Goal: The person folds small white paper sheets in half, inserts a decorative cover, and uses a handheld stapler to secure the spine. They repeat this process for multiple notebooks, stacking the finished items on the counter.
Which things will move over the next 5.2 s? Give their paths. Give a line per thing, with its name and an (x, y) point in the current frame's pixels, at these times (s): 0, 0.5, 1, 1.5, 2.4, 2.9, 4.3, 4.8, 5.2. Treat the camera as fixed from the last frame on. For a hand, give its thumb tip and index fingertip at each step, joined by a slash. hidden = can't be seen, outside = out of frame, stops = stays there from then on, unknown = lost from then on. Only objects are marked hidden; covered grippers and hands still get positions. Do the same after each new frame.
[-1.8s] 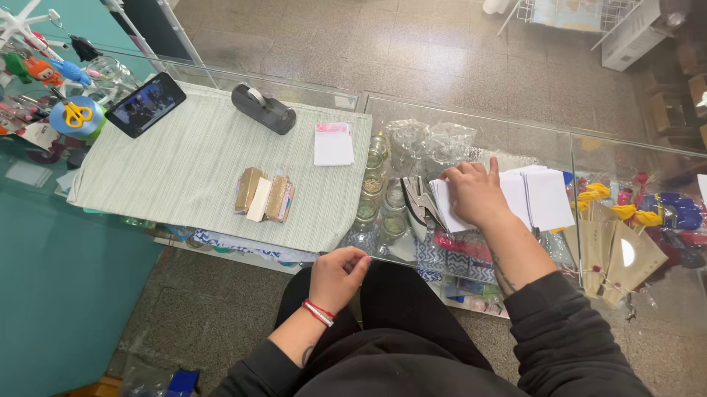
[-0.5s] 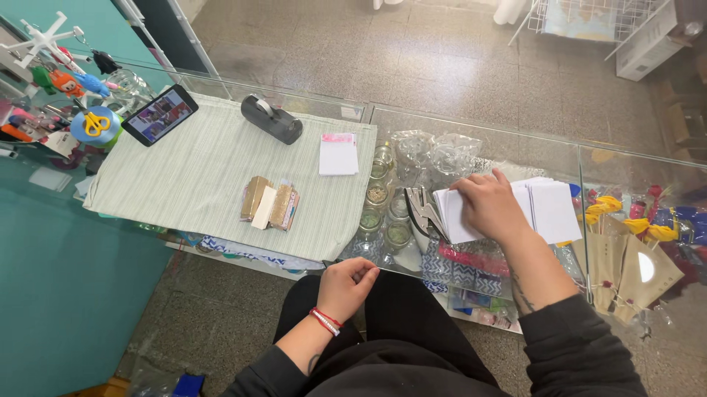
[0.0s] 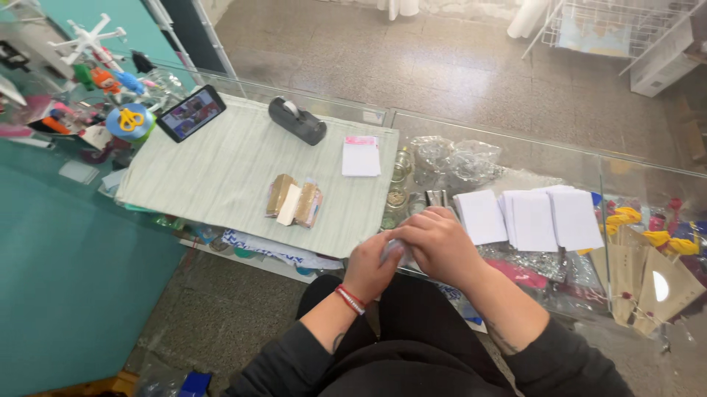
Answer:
white paper bundle: (394, 249) (378, 211) (368, 212) (365, 211) (364, 210) (364, 210) (360, 208) (363, 211) (361, 221)
gold and brown cover strip: (305, 203) (305, 203) (305, 203) (305, 203) (305, 203) (305, 203) (297, 192) (311, 185) (349, 201)
left hand: (401, 247)/(398, 236) (372, 222)/(373, 212) (351, 223)/(356, 209) (347, 221)/(350, 211) (352, 221)/(348, 215) (350, 222)/(346, 215) (294, 204)/(289, 194) (309, 191)/(302, 180) (340, 206)/(340, 197)
right hand: (405, 240)/(400, 242) (381, 221)/(383, 208) (376, 220)/(380, 220) (374, 220)/(378, 221) (370, 221)/(376, 220) (374, 223)/(377, 220) (374, 223)/(374, 211) stops

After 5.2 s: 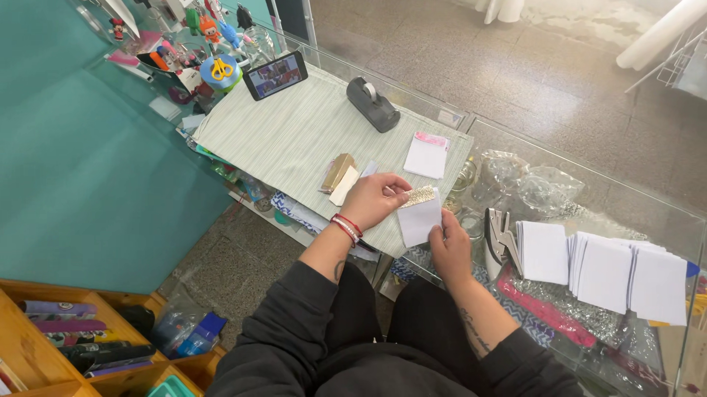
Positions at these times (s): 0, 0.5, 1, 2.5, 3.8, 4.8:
white paper bundle: (419, 219) (419, 222) (419, 224) (445, 196) (431, 194) (427, 190)
gold and brown cover strip: (416, 196) (418, 198) (417, 198) (418, 213) (433, 224) (431, 219)
left hand: (407, 199)/(408, 189) (409, 200)/(412, 192) (411, 204)/(413, 195) (423, 214)/(417, 203) (425, 219)/(423, 213) (424, 215)/(422, 208)
right hand: (435, 230)/(432, 211) (436, 232)/(431, 212) (438, 232)/(431, 212) (432, 226)/(433, 226) (447, 236)/(461, 215) (513, 235)/(501, 233)

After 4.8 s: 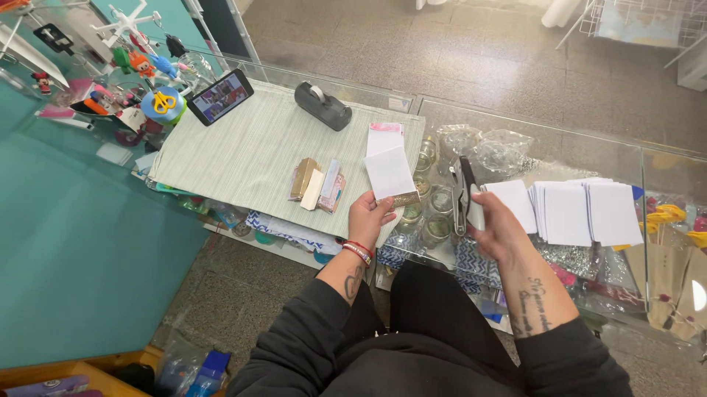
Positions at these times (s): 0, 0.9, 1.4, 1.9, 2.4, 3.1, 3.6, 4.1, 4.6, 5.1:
white paper bundle: (389, 173) (400, 158) (396, 168) (393, 170) (401, 169) (395, 185) (399, 188) (386, 145) stops
gold and brown cover strip: (400, 200) (426, 185) (423, 189) (419, 190) (384, 194) (374, 176) (389, 174) (388, 122) stops
metal plier stapler: (464, 195) (429, 207) (428, 210) (425, 210) (411, 210) (409, 216) (417, 218) stops
left hand: (392, 198)/(389, 192) (409, 187)/(404, 181) (410, 197)/(406, 193) (411, 201)/(406, 197) (385, 195)/(378, 199) (376, 183)/(371, 178) (392, 188)/(377, 167) (381, 207)/(371, 184) (381, 206)/(384, 196) (384, 206)/(388, 208)
right hand: (475, 196)/(465, 198) (424, 225)/(426, 201) (417, 216)/(433, 222) (413, 220)/(425, 222) (408, 227)/(425, 200) (404, 230)/(421, 199) (409, 189)/(413, 186) (395, 148)/(398, 146) (390, 146)/(401, 149) (410, 171)/(414, 165)

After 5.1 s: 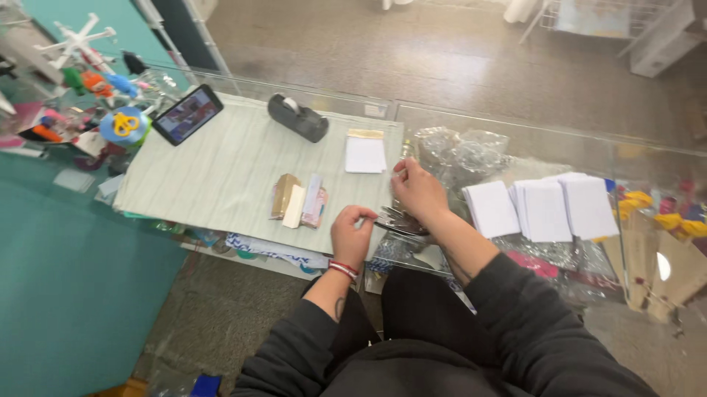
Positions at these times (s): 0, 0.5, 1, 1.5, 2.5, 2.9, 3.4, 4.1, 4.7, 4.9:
metal plier stapler: (402, 225) (402, 225) (402, 225) (402, 225) (402, 225) (402, 225) (402, 225) (400, 216) (420, 210) (420, 210)
white paper bundle: (493, 208) (493, 208) (487, 212) (491, 213) (495, 217) (487, 205) (383, 230) (358, 207) (371, 215) (364, 220)
left hand: (371, 217)/(375, 220) (370, 218)/(374, 219) (369, 218)/(374, 220) (369, 220)/(375, 221) (370, 222)/(376, 224) (372, 221)/(376, 224) (382, 230)/(379, 224) (356, 209)/(355, 200) (368, 217)/(366, 210) (364, 222)/(346, 201)
right hand: (394, 179)/(398, 172) (484, 200)/(478, 189) (482, 200)/(478, 188) (480, 204)/(476, 189) (483, 201)/(482, 194) (491, 190)/(486, 181) (386, 210)/(381, 203) (404, 230)/(396, 199) (393, 216)/(384, 199) (384, 215)/(382, 212)

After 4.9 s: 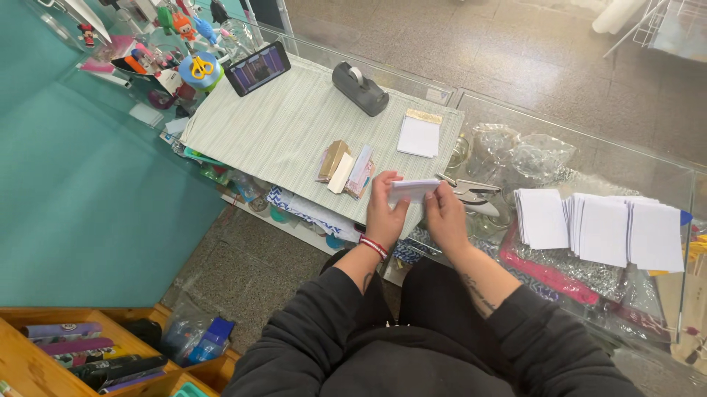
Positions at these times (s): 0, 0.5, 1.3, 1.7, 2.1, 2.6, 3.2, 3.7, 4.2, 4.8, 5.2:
white paper bundle: (414, 190) (411, 188) (411, 190) (409, 191) (408, 195) (408, 198) (410, 202) (417, 187) (421, 172) (423, 182) (428, 171)
pale blue cover strip: (360, 163) (360, 163) (361, 158) (366, 150) (403, 168) (410, 177) (407, 178) (396, 166) (403, 183) (412, 204) (411, 195)
left hand: (407, 199)/(395, 174) (403, 196)/(394, 180) (356, 172)/(344, 144) (363, 159)/(360, 148) (393, 170)/(398, 163) (399, 177)/(406, 171) (402, 184)/(404, 175) (397, 178)/(392, 171) (404, 173)/(404, 169) (418, 202)/(419, 200) (386, 185)/(392, 168)
right hand: (429, 196)/(427, 193) (421, 198)/(424, 195) (426, 197)/(425, 192) (424, 198)/(422, 193) (424, 198)/(421, 194) (423, 199)/(420, 195) (425, 200)/(420, 187) (428, 193)/(436, 176) (426, 197)/(443, 178) (429, 199)/(420, 212) (427, 200)/(423, 208)

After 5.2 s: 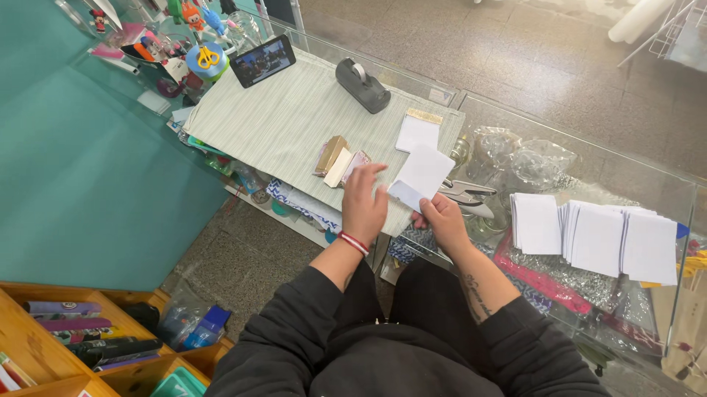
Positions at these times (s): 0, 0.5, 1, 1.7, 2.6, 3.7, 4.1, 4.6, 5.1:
metal plier stapler: (465, 196) (465, 196) (465, 196) (465, 196) (425, 200) (410, 196) (411, 197) (414, 201) (416, 201)
white paper bundle: (424, 172) (419, 174) (420, 173) (409, 172) (382, 152) (381, 154) (380, 154) (380, 159) (383, 160)
pale blue cover strip: (407, 195) (404, 199) (417, 201) (414, 197) (398, 177) (398, 176) (397, 178) (402, 183) (405, 181)
left hand: (379, 183)/(387, 167) (405, 204)/(402, 203) (411, 206)/(409, 203) (407, 200)/(405, 202) (392, 183)/(391, 184) (391, 184)/(391, 187) (392, 186)/(391, 188) (392, 188)/(390, 188) (396, 191)/(393, 190)
right hand: (422, 201)/(417, 209) (423, 200)/(418, 208) (433, 196)/(424, 203) (431, 200)/(447, 177) (417, 213)/(438, 196) (410, 209)/(426, 208) (410, 209)/(425, 211) (410, 212)/(428, 216) (414, 213)/(432, 215)

